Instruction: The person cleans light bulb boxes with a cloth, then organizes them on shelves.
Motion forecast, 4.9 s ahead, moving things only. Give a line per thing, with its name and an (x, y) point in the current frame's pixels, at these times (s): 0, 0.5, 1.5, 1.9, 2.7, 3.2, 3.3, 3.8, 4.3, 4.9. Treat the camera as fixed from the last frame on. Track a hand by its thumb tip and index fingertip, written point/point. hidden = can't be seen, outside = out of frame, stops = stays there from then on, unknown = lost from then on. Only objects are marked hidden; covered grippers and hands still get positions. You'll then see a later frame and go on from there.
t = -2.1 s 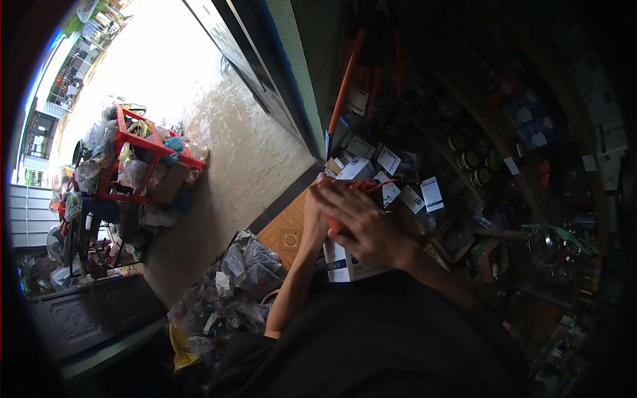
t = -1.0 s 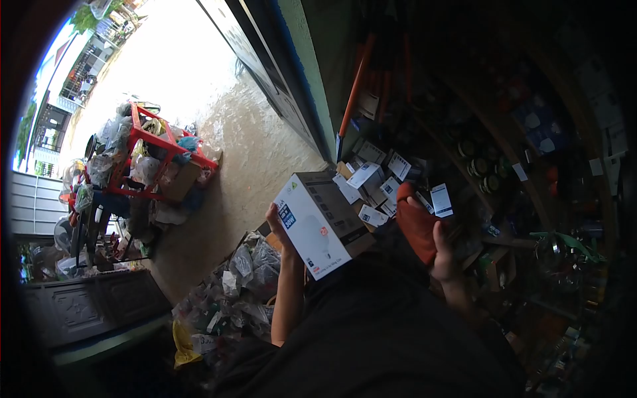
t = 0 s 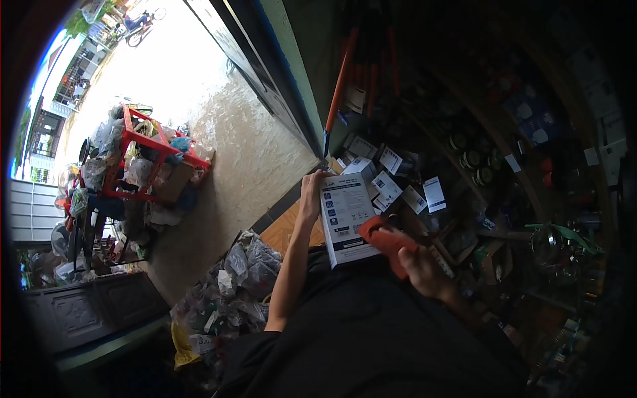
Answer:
white light bulb box: (349, 218) (355, 213) (351, 212) (361, 221) (348, 236) (348, 213) (343, 211) (318, 215) (308, 213) (323, 218)
orange cloth: (389, 244) (369, 238) (375, 241) (367, 166) (341, 182) (364, 259) (396, 253) (336, 202) (336, 235) (356, 178)
left hand: (318, 170)/(336, 178) (332, 169)/(342, 173) (325, 165)/(337, 178) (336, 158)/(350, 172) (336, 177)/(334, 167) (309, 166)/(328, 179) (306, 169)/(325, 182) (291, 190)/(315, 192) (268, 211)/(292, 197) (275, 202)/(304, 183)
right hand: (404, 248)/(385, 226) (365, 267)/(361, 230) (376, 272)/(365, 243) (363, 186)/(370, 151) (331, 206)/(327, 169) (370, 278)/(356, 268) (408, 248)/(386, 248) (343, 221)/(333, 191) (339, 280)/(317, 254) (359, 192)/(352, 165)

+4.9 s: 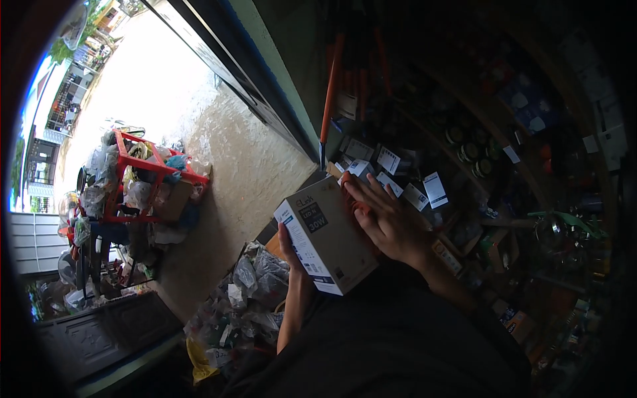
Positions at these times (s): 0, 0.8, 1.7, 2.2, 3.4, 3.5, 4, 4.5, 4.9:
white light bulb box: (326, 235) (312, 232) (335, 243) (318, 228) (328, 224) (320, 224) (331, 217) (317, 221) (290, 217)
orange cloth: (355, 196) (349, 220) (374, 170) (324, 226) (343, 181) (336, 181) (346, 173) (339, 195) (385, 196)
left hand: (277, 225)/(304, 201) (268, 226)/(280, 205) (287, 228)/(303, 201) (279, 216)/(308, 199) (284, 255)/(267, 218) (283, 249)/(265, 213) (292, 231)/(271, 202) (287, 224)/(273, 196) (252, 212)/(278, 191)
right hand: (360, 211)/(350, 182) (368, 213)/(342, 194) (396, 170)/(368, 139) (341, 262)/(312, 245) (353, 183)/(337, 174) (343, 198)/(334, 179) (357, 188)/(342, 175) (348, 208)/(324, 183) (428, 177)/(386, 174)

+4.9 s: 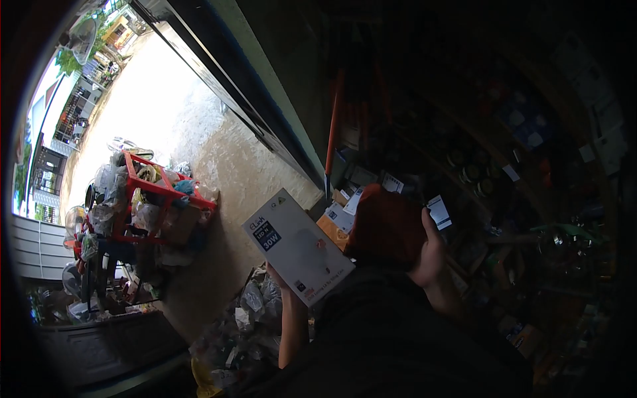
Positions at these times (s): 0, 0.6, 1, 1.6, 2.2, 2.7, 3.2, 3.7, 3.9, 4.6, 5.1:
white light bulb box: (298, 247) (334, 266) (337, 276) (330, 268) (327, 274) (322, 262) (319, 252) (310, 245) (314, 259) (275, 264) (321, 260)
orange cloth: (385, 227) (347, 222) (327, 255) (343, 200) (316, 229) (322, 235) (343, 206) (340, 245) (328, 251) (368, 211) (398, 204)
left hand: (262, 242)/(286, 222) (298, 237)/(319, 228) (298, 236)/(320, 218) (286, 260)/(291, 220) (279, 239)/(303, 217) (277, 241)/(290, 215) (266, 258)/(264, 220) (263, 237)/(280, 217) (276, 237)/(298, 217) (254, 257)/(271, 233) (270, 250)/(286, 231)
right hand: (425, 208)/(387, 206) (353, 254)/(341, 222) (333, 280)/(307, 257) (345, 233)/(344, 194) (327, 257)/(307, 224) (335, 268)/(317, 226) (356, 232)/(348, 203) (351, 271)/(332, 233) (335, 273)/(309, 238) (384, 199)/(369, 182) (421, 198)/(400, 171)

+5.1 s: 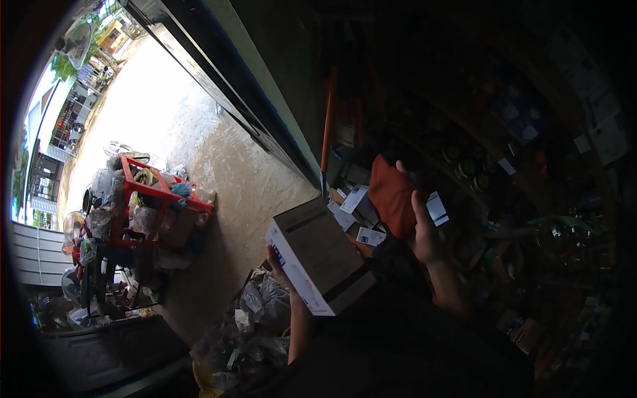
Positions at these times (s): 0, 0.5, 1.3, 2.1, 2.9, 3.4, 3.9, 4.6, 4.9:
white light bulb box: (318, 257) (296, 241) (287, 230) (331, 245) (311, 265) (325, 258) (325, 244) (293, 241) (296, 238)
orange cloth: (393, 197) (314, 250) (356, 240) (363, 225) (357, 217) (370, 204) (332, 194) (371, 233) (329, 240)
left hand: (268, 248)/(283, 229) (256, 237)/(274, 216) (247, 234)/(252, 212) (307, 229)/(317, 218) (261, 264)/(274, 238) (284, 259)/(279, 220) (306, 252)/(285, 224) (252, 240)/(269, 218) (257, 236)/(277, 214)
right hand: (416, 190)/(394, 165) (326, 284)/(303, 250) (366, 260)/(351, 239) (368, 254)/(354, 219) (376, 196)/(352, 195) (395, 189)/(366, 183) (338, 218)/(332, 184) (391, 219)/(371, 209) (332, 269)/(316, 237)

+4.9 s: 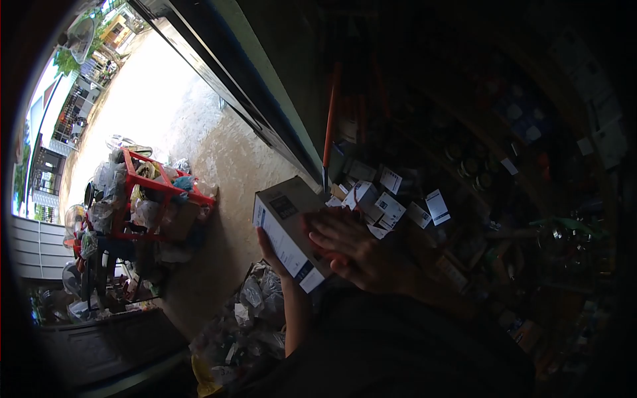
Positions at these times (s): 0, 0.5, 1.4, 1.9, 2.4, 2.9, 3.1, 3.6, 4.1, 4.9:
white light bulb box: (297, 232) (318, 247) (328, 239) (315, 234) (334, 228) (292, 219) (322, 249) (297, 237) (289, 228) (307, 231)
orange cloth: (328, 235) (336, 187) (345, 188) (382, 204) (363, 199) (327, 237) (370, 213) (334, 233) (357, 240) (361, 188)
left hand: (257, 230)/(278, 208) (265, 237)/(281, 211) (276, 225)/(298, 204) (264, 237)/(270, 200) (335, 252)/(293, 209) (257, 225)/(270, 206) (266, 234)/(289, 214) (262, 235)/(282, 217) (253, 232)/(270, 211) (260, 231)/(278, 214)
right hand: (331, 264)/(316, 231) (361, 201)/(329, 181) (358, 220)/(344, 190) (400, 191)/(376, 191) (378, 184)/(346, 181) (335, 279)/(315, 245) (399, 172)/(362, 187) (349, 266)/(326, 242) (380, 252)/(347, 244) (376, 197)/(354, 186)

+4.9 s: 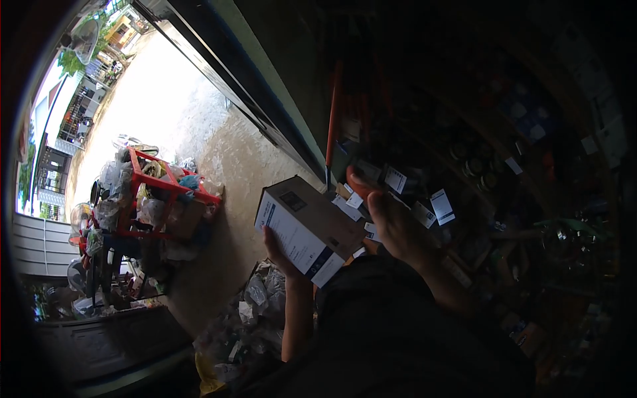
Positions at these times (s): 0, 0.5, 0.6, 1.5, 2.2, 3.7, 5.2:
white light bulb box: (309, 229) (295, 209) (310, 216) (304, 221) (311, 219) (353, 182) (379, 195)
orange cloth: (360, 186) (357, 220) (374, 193) (401, 194) (339, 219) (439, 155) (412, 167)
left hand: (262, 229)/(280, 212) (266, 231)/(287, 208) (274, 232)/(299, 207) (270, 233)/(295, 212) (286, 226)/(312, 208) (340, 200)/(340, 185) (392, 225)/(363, 162)
right hand: (374, 195)/(353, 185) (394, 192)/(357, 189) (413, 173)/(377, 162) (432, 181)/(402, 170) (338, 223)/(324, 194) (448, 179)/(435, 148) (410, 201)/(399, 171)

